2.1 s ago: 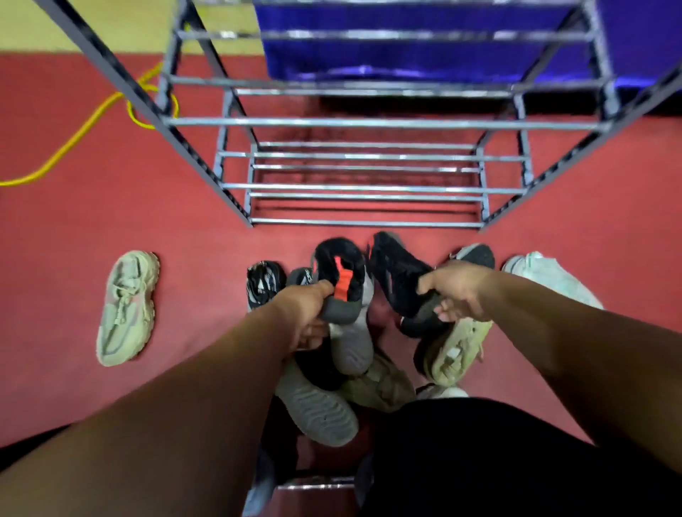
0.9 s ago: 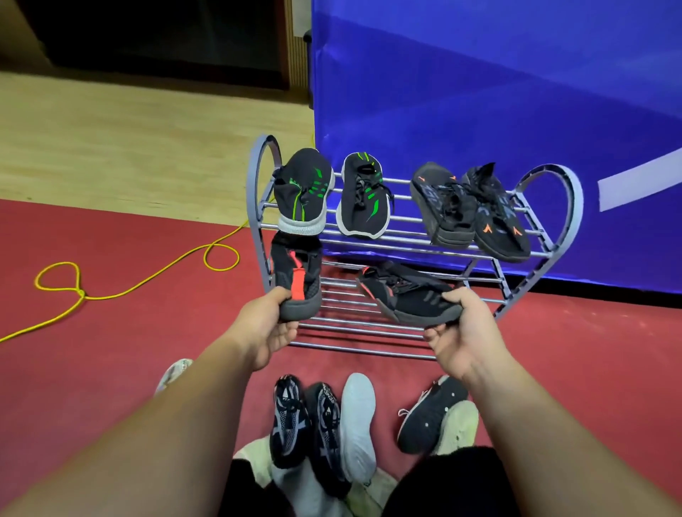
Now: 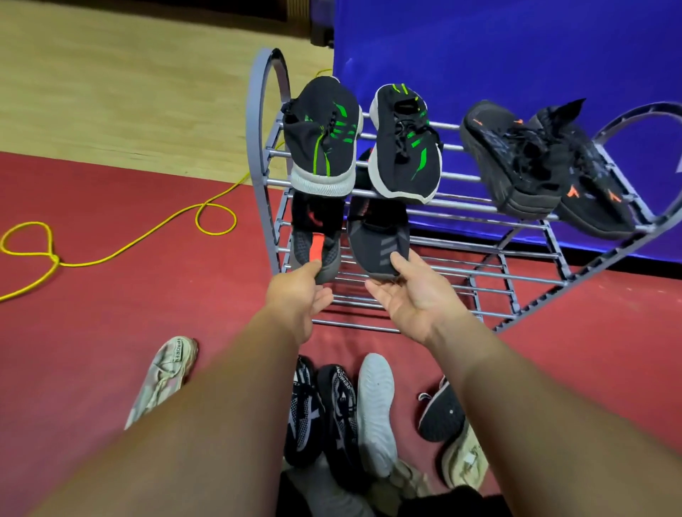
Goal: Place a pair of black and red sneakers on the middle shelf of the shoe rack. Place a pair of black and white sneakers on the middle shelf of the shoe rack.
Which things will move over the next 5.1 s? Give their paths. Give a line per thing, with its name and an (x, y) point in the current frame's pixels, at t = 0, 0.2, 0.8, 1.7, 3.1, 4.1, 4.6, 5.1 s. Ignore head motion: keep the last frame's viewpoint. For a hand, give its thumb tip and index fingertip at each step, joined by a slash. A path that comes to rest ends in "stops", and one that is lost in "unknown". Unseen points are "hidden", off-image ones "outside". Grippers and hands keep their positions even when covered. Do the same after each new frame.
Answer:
black and red sneaker with grey stripes: (378, 229) (367, 236) (366, 236) (384, 235) stops
black and white mesh sneaker: (304, 414) (304, 414) (304, 414) (304, 414) (304, 414) (300, 397) (297, 400) (290, 402)
black and white mesh sneaker: (341, 424) (341, 424) (341, 424) (341, 424) (341, 424) (339, 409) (338, 410) (340, 399)
white sneaker with wavy sole: (376, 414) (376, 414) (376, 414) (376, 414) (376, 414) (376, 414) (396, 422) (383, 402)
left hand: (317, 263)/(318, 276) (314, 267)/(316, 273) (305, 251)/(301, 264) (311, 256)/(314, 258) (289, 378)/(282, 387) (313, 407)/(309, 402) (311, 411)/(307, 410) (288, 437)/(287, 441)
right hand: (387, 256)/(381, 241) (364, 272)/(361, 294) (367, 273)/(363, 277) (383, 271)/(377, 273) (343, 368)/(343, 364) (348, 396)/(333, 367) (344, 420)/(333, 415) (335, 400)/(335, 417)

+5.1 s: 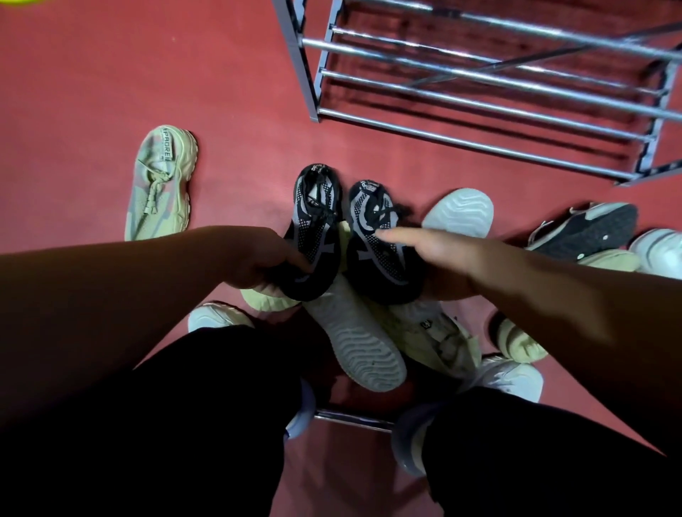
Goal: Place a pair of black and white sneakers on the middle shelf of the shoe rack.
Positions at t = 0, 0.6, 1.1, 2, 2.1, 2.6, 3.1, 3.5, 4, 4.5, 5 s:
black and white mesh sneaker: (313, 232) (303, 223) (263, 235) hidden hidden hidden hidden hidden hidden outside outside
black and white mesh sneaker: (382, 241) (390, 233) outside hidden hidden hidden hidden hidden hidden outside outside
left hand: (308, 274)/(308, 276) (289, 281)/(289, 284) (225, 206)/(189, 242) unknown
right hand: (373, 242)/(372, 259) (403, 276)/(395, 275) outside unknown

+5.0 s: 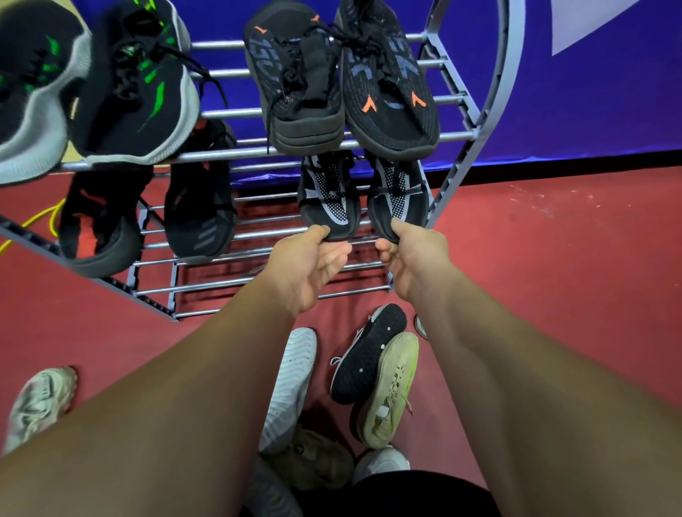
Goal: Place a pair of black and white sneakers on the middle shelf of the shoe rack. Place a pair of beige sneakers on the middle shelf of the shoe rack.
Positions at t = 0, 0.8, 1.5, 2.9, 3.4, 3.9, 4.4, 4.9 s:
black and white mesh sneaker: (397, 197) (397, 198) (400, 174) stops
beige sneaker with lime streak: (390, 389) (390, 389) (390, 389) (390, 389) (379, 380) (315, 352) (208, 373) (193, 363)
left hand: (327, 229)/(335, 235) (328, 234)/(333, 235) (176, 356)/(177, 322) (306, 371)/(310, 372) (365, 408)/(351, 415) (312, 388)/(313, 395) (168, 421)/(175, 424) (188, 412)/(189, 414)
right hand: (391, 222)/(389, 228) (397, 219)/(393, 230) (298, 328)/(317, 335) (382, 363)/(382, 362) (393, 351)/(395, 359) (339, 314)/(330, 325) (260, 331)/(265, 350) (288, 396)/(291, 407)

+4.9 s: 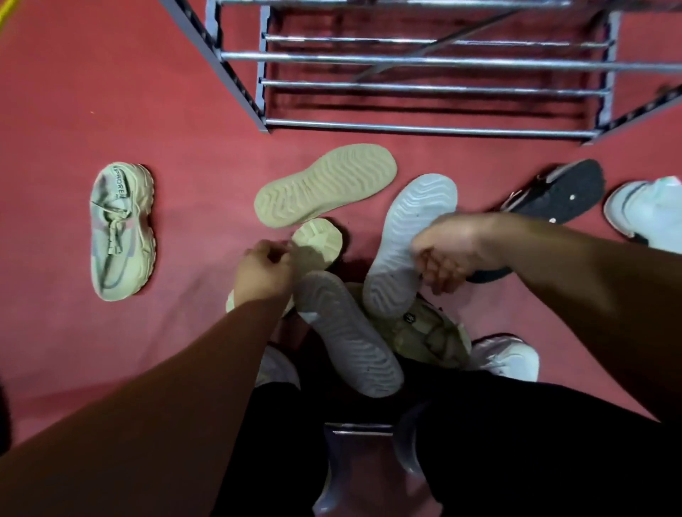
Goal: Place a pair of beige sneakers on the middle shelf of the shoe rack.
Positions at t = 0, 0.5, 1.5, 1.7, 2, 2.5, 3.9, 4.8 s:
beige sneaker with lime streak: (325, 184) (325, 184) (325, 184) (325, 184) (325, 184) (325, 184) (362, 196) hidden
beige sneaker with lime streak: (424, 333) (431, 327) (440, 266) (417, 261) (407, 259) (328, 232) (270, 212) (217, 349)
white sneaker with wavy sole: (409, 245) (409, 245) (399, 188) (460, 258) stops
left hand: (289, 250)/(288, 253) (378, 269)/(383, 271) (415, 209)/(423, 234) (392, 201)/(414, 231) (346, 185)/(383, 227) (312, 210)/(338, 226) (268, 276)/(297, 253) (179, 475)/(291, 454)
right hand: (419, 261)/(423, 275) (445, 314)/(461, 312) (488, 214)/(496, 240) (459, 222)/(450, 216) (414, 258)/(404, 236) (334, 225)/(326, 220) (404, 189)/(404, 177) outside/(637, 168)

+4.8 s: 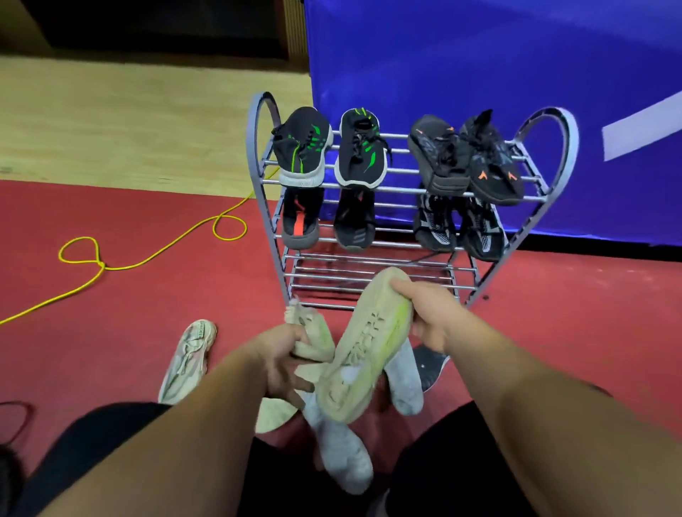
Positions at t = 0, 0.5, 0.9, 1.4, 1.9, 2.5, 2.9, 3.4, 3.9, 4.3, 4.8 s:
beige sneaker with lime streak: (365, 343) (376, 329) (386, 310) (378, 301) (354, 287) (338, 258) (337, 262) (343, 268) (347, 271) (350, 267) (351, 263)
beige sneaker with lime streak: (310, 332) (329, 318) (336, 290) (323, 284) (315, 281) (306, 267) (312, 263) (308, 264) (308, 265) (309, 262) (309, 258)
left hand: (304, 350)/(325, 359) (330, 322)/(352, 332) (346, 313)/(355, 312) (342, 303)/(349, 301) (324, 304)/(319, 295) (308, 273)/(305, 259) (311, 269)/(309, 252) (308, 277)/(296, 261) (302, 283)/(301, 259) (303, 278)/(300, 265) (275, 378)/(280, 376)
right hand: (388, 288)/(389, 297) (374, 298)/(373, 307) (384, 308)/(381, 313) (367, 309)/(360, 315) (346, 301)/(353, 281) (342, 258)/(343, 261) (342, 265)/(344, 266) (347, 269)/(348, 258) (352, 272)/(354, 263) (359, 265)/(363, 266) (337, 348)/(337, 347)

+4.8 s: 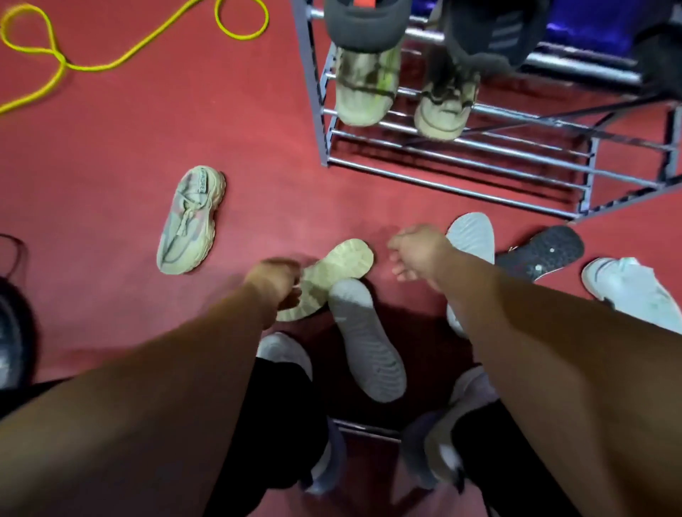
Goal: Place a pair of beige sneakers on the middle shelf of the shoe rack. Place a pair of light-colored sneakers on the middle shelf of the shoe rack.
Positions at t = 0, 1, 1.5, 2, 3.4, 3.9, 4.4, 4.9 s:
cream sneaker with grey-pink trim: (191, 220) (191, 220) (191, 220) (191, 217) (401, 233) (652, 235) (620, 205) (577, 175)
cream sneaker with grey-pink trim: (323, 279) (320, 279) (305, 237) (317, 220) (580, 273) outside outside outside
left hand: (298, 272)/(304, 272) (278, 284)/(281, 287) (221, 232)/(226, 234) (176, 259)/(182, 268) (398, 249)/(374, 268) outside (667, 266)/(643, 281) (598, 224)/(598, 236)
right hand: (391, 246)/(392, 244) (351, 244)/(358, 246) (349, 226)/(351, 248) (310, 256)/(329, 247) (605, 246)/(608, 261) outside outside outside

